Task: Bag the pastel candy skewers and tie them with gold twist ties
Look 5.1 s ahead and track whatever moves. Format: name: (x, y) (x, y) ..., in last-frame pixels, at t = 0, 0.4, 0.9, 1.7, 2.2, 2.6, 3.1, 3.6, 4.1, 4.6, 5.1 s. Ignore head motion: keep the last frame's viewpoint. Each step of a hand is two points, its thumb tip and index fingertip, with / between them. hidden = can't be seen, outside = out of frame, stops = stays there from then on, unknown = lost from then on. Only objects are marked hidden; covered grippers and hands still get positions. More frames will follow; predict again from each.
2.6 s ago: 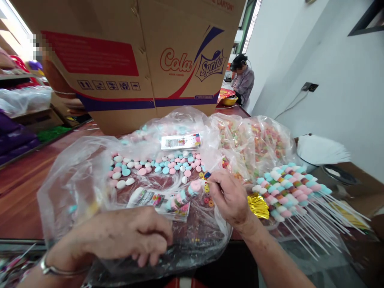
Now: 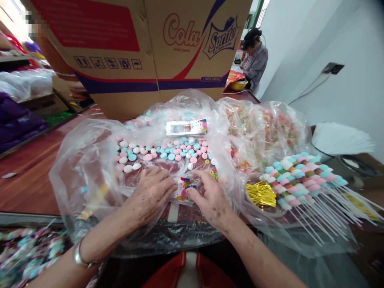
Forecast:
clear printed candy bag: (180, 190) (198, 190) (235, 191) (219, 189) (200, 203) (197, 203) (193, 200) (194, 199) (195, 203) (192, 205) (193, 215)
pastel candy skewer: hidden hidden hidden (302, 184) (242, 190) (238, 192) (237, 199) (232, 201) (226, 202) (221, 203) (215, 205)
left hand: (176, 185)/(172, 193) (199, 195)/(190, 200) (212, 190)/(205, 196) (206, 189)/(201, 198) (202, 195)/(195, 202) (201, 195)/(194, 202) (201, 197)/(189, 202) (200, 197)/(188, 198) (199, 201)/(190, 201) (196, 202)/(187, 201) (202, 226)/(202, 220)
right hand: (192, 188)/(190, 180) (210, 191)/(205, 193) (232, 187)/(232, 201) (332, 202)/(326, 194) (286, 202)/(274, 196) (282, 205)/(271, 198) (276, 209)/(264, 203) (272, 210)/(263, 206) (264, 205)/(257, 205) (254, 209)/(250, 213) (246, 209)/(242, 213)

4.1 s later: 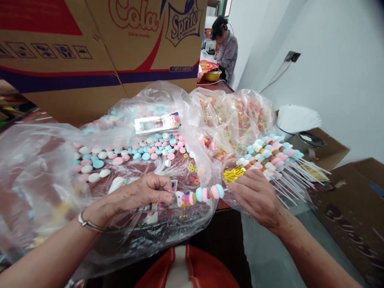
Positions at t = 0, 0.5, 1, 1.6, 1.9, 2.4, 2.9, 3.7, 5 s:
clear printed candy bag: (159, 205) (153, 207) (152, 216) (160, 212) (140, 189) (134, 187) (143, 186) (142, 182) (154, 186)
pastel candy skewer: (202, 194) (198, 197) (191, 200) (182, 200) (173, 190) (158, 198) (156, 193) (156, 192) (159, 188)
left hand: (174, 199)/(166, 201) (170, 201)/(162, 202) (177, 225)/(178, 218) (190, 206)/(194, 182) unknown
right hand: (235, 190)/(230, 192) (227, 196)/(225, 201) (219, 198)/(217, 202) (203, 202)/(201, 209) (202, 197)/(198, 202) (187, 209)/(180, 215) (178, 208)/(174, 219) (181, 206)/(179, 214) (177, 199)/(177, 206)

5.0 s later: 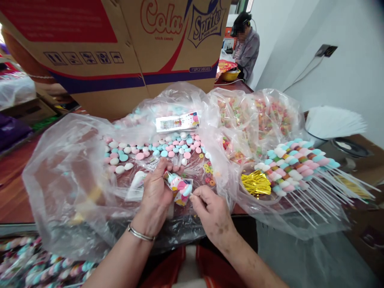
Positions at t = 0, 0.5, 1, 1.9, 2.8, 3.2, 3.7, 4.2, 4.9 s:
clear printed candy bag: (172, 181) (175, 182) (176, 180) (173, 173) (166, 189) (179, 194) (186, 199) (188, 203) (191, 205)
pastel candy skewer: (177, 183) (177, 183) (176, 180) (171, 170) (168, 189) (180, 196) (186, 199) (188, 203) (191, 205)
left hand: (167, 158)/(168, 165) (168, 157)/(168, 166) (177, 161)/(177, 168) (184, 160)/(181, 170) unknown
right hand: (194, 197)/(193, 203) (197, 193)/(194, 199) (191, 192)/(189, 202) (194, 189)/(191, 199) (198, 190)/(197, 196) (196, 200)/(198, 204) (251, 177)/(247, 179) (256, 177)/(251, 176) (257, 175)/(255, 180)

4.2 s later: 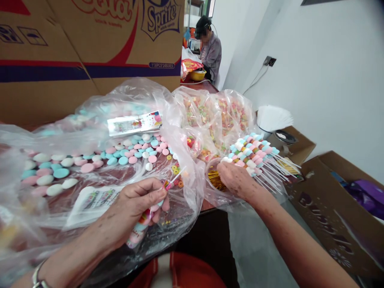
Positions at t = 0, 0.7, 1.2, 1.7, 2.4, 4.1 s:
clear printed candy bag: (146, 218) (149, 220) (151, 220) (151, 221) (168, 224) hidden
pastel candy skewer: (146, 218) (149, 220) (151, 220) (151, 221) (168, 224) hidden
gold twist tie: hidden hidden hidden (219, 168) (182, 188) hidden
left hand: (169, 189)/(164, 204) (172, 193)/(167, 208) (174, 194)/(167, 206) (175, 195)/(168, 208) (189, 194)/(180, 198) (171, 187)/(181, 185)
right hand: (222, 173)/(218, 173) (222, 172)/(221, 176) (223, 175)/(216, 173) (226, 171)/(221, 174) (188, 191)/(187, 204) (181, 181)/(180, 186)

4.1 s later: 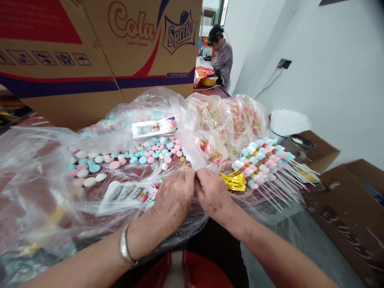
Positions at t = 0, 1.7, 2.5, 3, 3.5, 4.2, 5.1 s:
clear printed candy bag: (132, 195) (132, 200) (152, 194) (177, 186) (182, 187) (164, 190) (142, 198)
pastel candy skewer: hidden hidden hidden hidden hidden (248, 159) (183, 184)
right hand: (195, 179)/(194, 185) (167, 191)/(167, 198) (171, 191)/(168, 186) (184, 184)/(188, 194) (215, 177)/(214, 178) (278, 175)/(273, 168) (214, 176)/(208, 177)

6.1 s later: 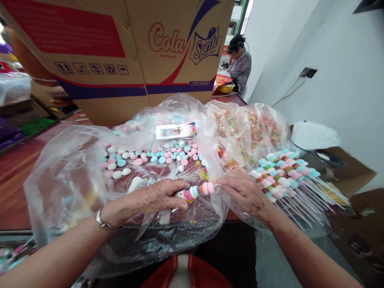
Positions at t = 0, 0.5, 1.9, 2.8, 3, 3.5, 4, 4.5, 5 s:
clear printed candy bag: (174, 196) (180, 194) (186, 182) (178, 205) (175, 203) (181, 199) (188, 195) (188, 197) (203, 204)
pastel candy skewer: (195, 191) (188, 192) (187, 181) (178, 205) (175, 203) (181, 199) (188, 195) (188, 197) (203, 204)
gold twist tie: hidden hidden hidden hidden hidden hidden hidden (249, 177) (247, 170)
left hand: (190, 204)/(189, 202) (198, 205)/(199, 191) (196, 166)/(188, 180) (201, 189)/(200, 200) (202, 186)/(195, 200) (201, 197)/(202, 202) (202, 183)/(198, 191) (202, 181)/(197, 183) (215, 185)/(211, 189)
right hand: (222, 185)/(217, 189) (208, 188)/(209, 194) (192, 179)/(196, 166) (204, 180)/(198, 184) (209, 184)/(201, 175) (216, 189)/(215, 199) (240, 175)/(237, 180) (253, 167)/(250, 171) (253, 170)/(251, 172)

